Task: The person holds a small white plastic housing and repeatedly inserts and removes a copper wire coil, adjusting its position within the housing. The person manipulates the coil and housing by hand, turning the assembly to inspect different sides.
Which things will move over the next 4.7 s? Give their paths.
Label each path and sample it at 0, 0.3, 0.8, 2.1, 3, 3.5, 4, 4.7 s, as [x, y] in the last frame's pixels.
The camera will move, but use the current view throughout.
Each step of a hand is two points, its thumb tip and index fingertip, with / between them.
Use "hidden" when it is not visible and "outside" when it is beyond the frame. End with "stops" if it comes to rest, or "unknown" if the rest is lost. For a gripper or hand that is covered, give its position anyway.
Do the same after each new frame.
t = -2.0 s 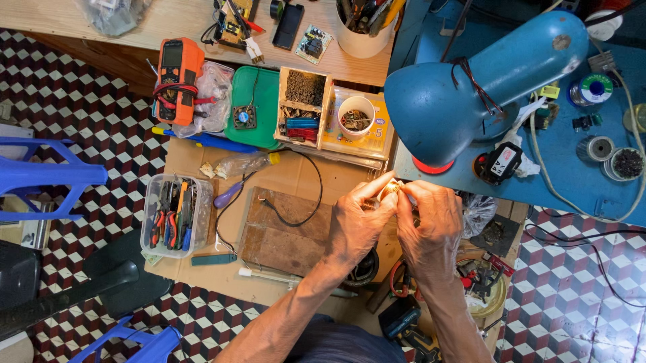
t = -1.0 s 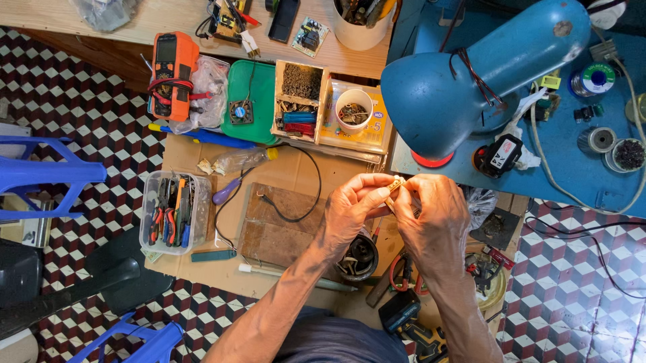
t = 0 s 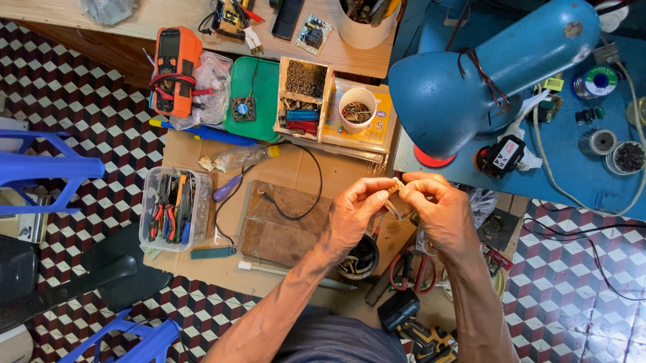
right hand: [404, 190]/[402, 191] [403, 198]/[414, 183] [396, 188]/[402, 185] [399, 200]/[410, 184] [398, 198]/[409, 186] [407, 189]/[399, 191] [398, 195]/[401, 189] [404, 199]/[404, 193]

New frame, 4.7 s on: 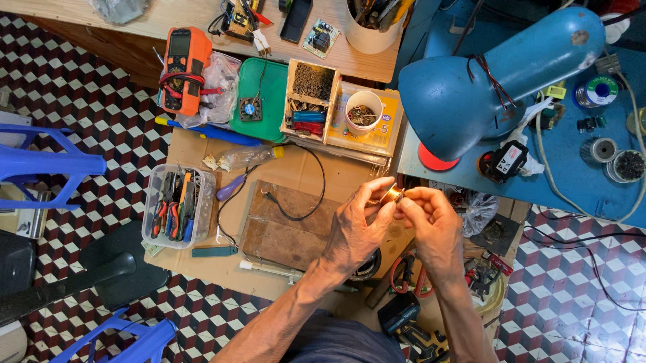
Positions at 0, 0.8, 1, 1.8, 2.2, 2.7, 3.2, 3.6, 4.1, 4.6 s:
small white plastic housing with copper coil: [393, 195] [394, 196] [395, 196] [395, 200] [397, 200] [396, 200] [391, 199] [399, 206] [404, 207] [405, 204]
left hand: [393, 204]/[390, 177] [394, 207]/[392, 183] [394, 205]/[393, 183] [396, 209]/[393, 187] [395, 212]/[394, 188] [394, 212]/[392, 185] [392, 213]/[389, 186] [391, 212]/[395, 198] [378, 201]/[388, 189] [379, 210]/[381, 184]
right hand: [408, 202]/[408, 196] [409, 197]/[402, 201] [406, 203]/[410, 197] [407, 204]/[412, 201] [406, 203]/[410, 201] [420, 203]/[415, 199] [406, 206]/[410, 201] [410, 197]/[404, 199] [453, 216]/[432, 206] [430, 217]/[431, 200]

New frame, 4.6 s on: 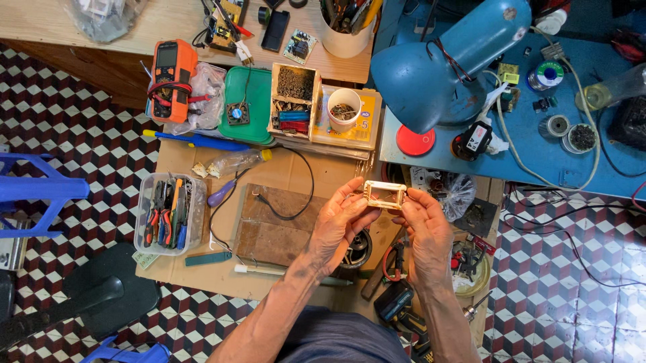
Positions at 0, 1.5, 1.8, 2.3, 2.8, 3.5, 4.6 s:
small white plastic housing with copper coil: [385, 196] [378, 204] [377, 203] [380, 197] [383, 198] [386, 198] [375, 163]
left hand: [362, 201]/[362, 181] [353, 198]/[367, 191] [366, 205]/[369, 193] [367, 204]/[367, 190] [368, 205]/[367, 192] [373, 208]/[371, 191] [364, 180]/[358, 161]
right hand: [408, 205]/[407, 191] [378, 217]/[380, 209] [379, 217]/[381, 209] [378, 212]/[384, 206] [380, 215]/[383, 216] [381, 216]/[380, 220] [403, 170]/[403, 159]

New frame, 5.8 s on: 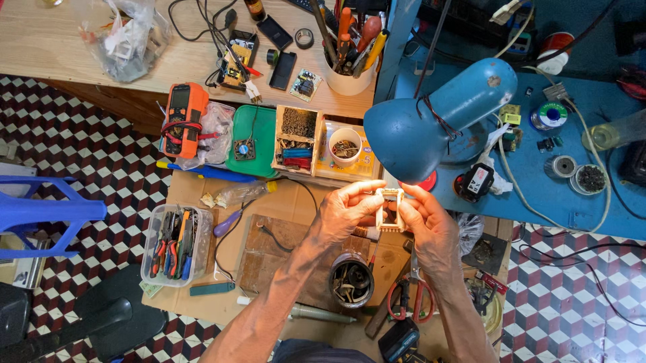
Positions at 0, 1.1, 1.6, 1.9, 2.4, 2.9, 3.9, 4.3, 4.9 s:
small white plastic housing with copper coil: [390, 209] [391, 198] [384, 192] [384, 192] [383, 196] [385, 201] [380, 207] [379, 210] [374, 202]
left hand: [378, 199]/[384, 185] [380, 203]/[382, 191] [379, 203]/[379, 191] [379, 205]/[379, 193] [378, 204]/[379, 193] [380, 210]/[382, 195] [376, 208]/[377, 196] [363, 203]/[369, 195] [368, 207]/[368, 194]
right hand: [405, 207]/[400, 187] [405, 204]/[411, 193] [386, 198]/[393, 193] [385, 200]/[392, 199] [383, 206]/[390, 202] [386, 207]/[389, 202] [393, 210]/[395, 201] [393, 201]/[395, 193] [377, 210]/[377, 202]

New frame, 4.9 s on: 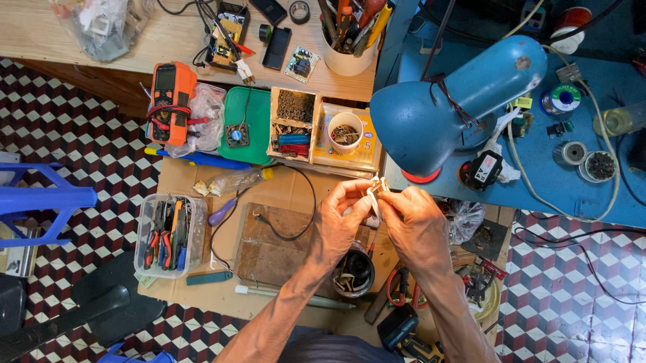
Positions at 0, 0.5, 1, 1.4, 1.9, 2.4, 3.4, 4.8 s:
small white plastic housing with copper coil: [378, 195] [377, 200] [379, 198] [375, 196] [375, 197] [382, 202] [377, 213] [379, 209]
left hand: [371, 201]/[371, 186] [372, 202]/[375, 189] [374, 206]/[375, 189] [375, 207]/[369, 185] [377, 211]/[366, 181] [372, 204]/[375, 183] [374, 200]/[374, 193] [379, 211]/[377, 197]
right hand: [382, 204]/[381, 195] [382, 205]/[382, 199] [389, 206]/[391, 194] [382, 201]/[385, 193] [387, 205]/[390, 198] [391, 209]/[394, 207] [379, 239]/[394, 218] [387, 226]/[390, 229]

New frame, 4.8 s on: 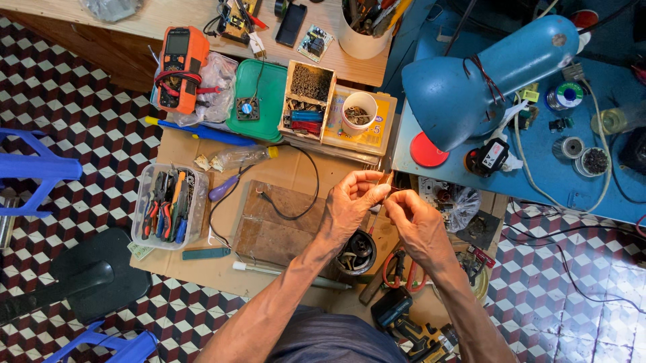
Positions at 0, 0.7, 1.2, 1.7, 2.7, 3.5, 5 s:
small white plastic housing with copper coil: [384, 188] [382, 195] [382, 199] [389, 198] [380, 205] stops
right hand: [390, 204]/[392, 208] [383, 217]/[396, 197] [389, 211]/[393, 205] [395, 208]/[391, 213] [384, 219]/[391, 204] stops

